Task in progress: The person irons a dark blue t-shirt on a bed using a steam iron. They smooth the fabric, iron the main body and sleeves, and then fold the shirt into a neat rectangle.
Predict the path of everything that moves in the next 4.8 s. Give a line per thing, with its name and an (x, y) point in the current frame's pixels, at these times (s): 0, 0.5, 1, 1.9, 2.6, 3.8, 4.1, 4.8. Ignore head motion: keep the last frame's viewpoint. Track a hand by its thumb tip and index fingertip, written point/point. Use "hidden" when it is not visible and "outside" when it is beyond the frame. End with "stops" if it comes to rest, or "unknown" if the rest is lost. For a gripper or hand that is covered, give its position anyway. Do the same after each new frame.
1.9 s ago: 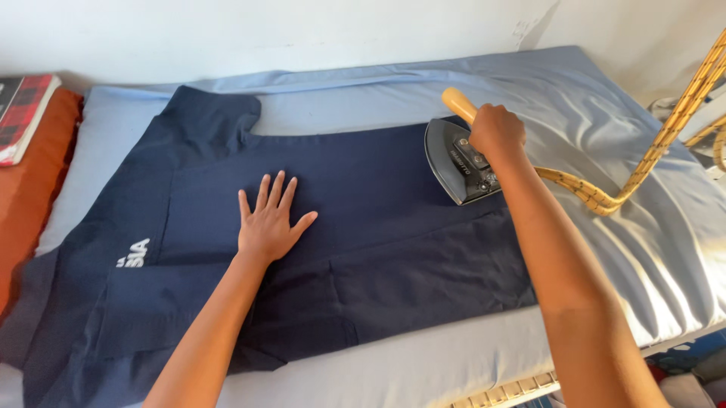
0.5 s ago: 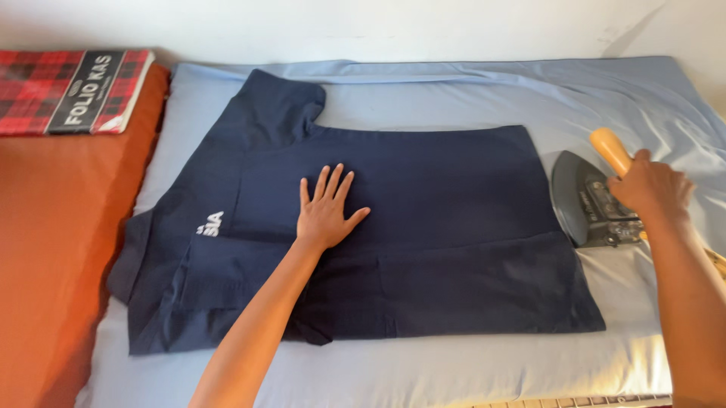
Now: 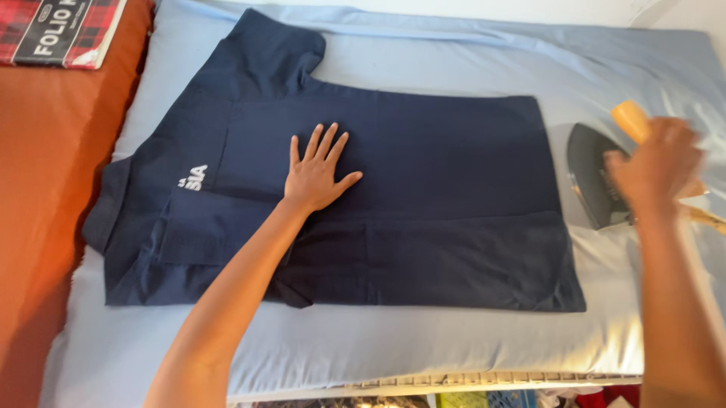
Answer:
dark blue t-shirt: (329, 193) (329, 193) (321, 172) (335, 234) (311, 264) (329, 242) (334, 237) (344, 239)
left hand: (360, 175)/(342, 133) (304, 104)/(320, 80) (321, 56)/(303, 32) (252, 263)/(211, 212) (151, 251)/(115, 240) (154, 304)/(183, 288) (155, 223)/(164, 220) (187, 204)/(168, 178)
right hand: (614, 154)/(648, 133) (437, 126)/(435, 104) (478, 104)/(472, 88) (550, 201)/(541, 195) (490, 236)/(481, 218) (286, 273)/(273, 261) (283, 186)/(282, 190) (291, 217)/(305, 176)

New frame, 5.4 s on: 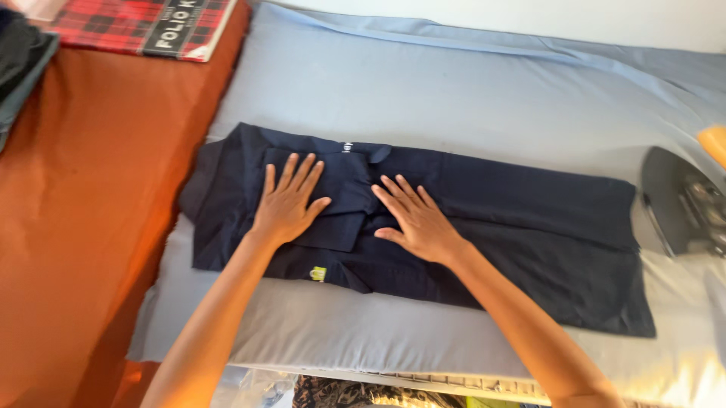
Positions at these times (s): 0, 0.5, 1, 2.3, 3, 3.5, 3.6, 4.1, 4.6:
steam iron with wooden handle: (687, 202) (687, 202) (687, 202) outside (639, 233) (624, 239) (627, 229) (600, 220) (571, 222)
left hand: (326, 200)/(317, 162) (410, 206)/(414, 192) (426, 214)/(422, 209) (588, 253)/(586, 220) (525, 220)/(524, 181) (502, 224)/(501, 173) (502, 226)/(501, 173) (502, 226)/(499, 171) (502, 224)/(488, 158)
right hand: (376, 234)/(376, 187) (577, 235)/(569, 221) (639, 250)/(630, 243) outside (687, 211)/(716, 204) (653, 225)/(673, 209) (662, 208)/(683, 195) (631, 202)/(647, 187) (595, 201)/(610, 192)

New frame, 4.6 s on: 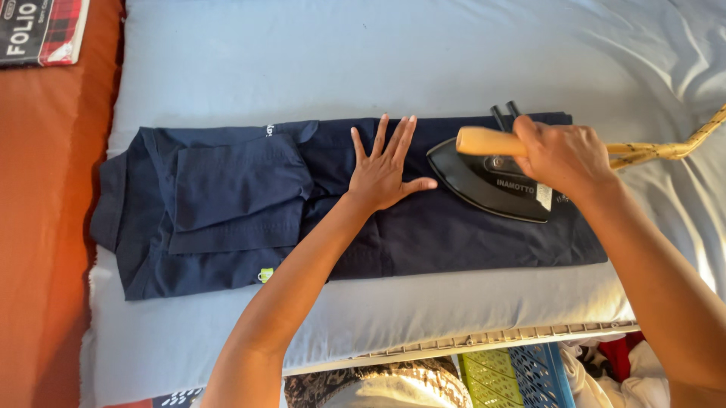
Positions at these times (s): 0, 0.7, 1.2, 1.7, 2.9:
steam iron with wooden handle: (501, 172) (457, 159) (431, 158) (380, 174) (234, 174)
left hand: (434, 186)/(409, 119) (259, 158)/(222, 117) (259, 163)/(235, 124) (223, 150)/(216, 129) (149, 172)/(131, 155)
right hand: (518, 148)/(530, 137) (468, 133)/(478, 112) (449, 138)/(457, 118) (395, 152)/(393, 128) (223, 144)/(229, 123)

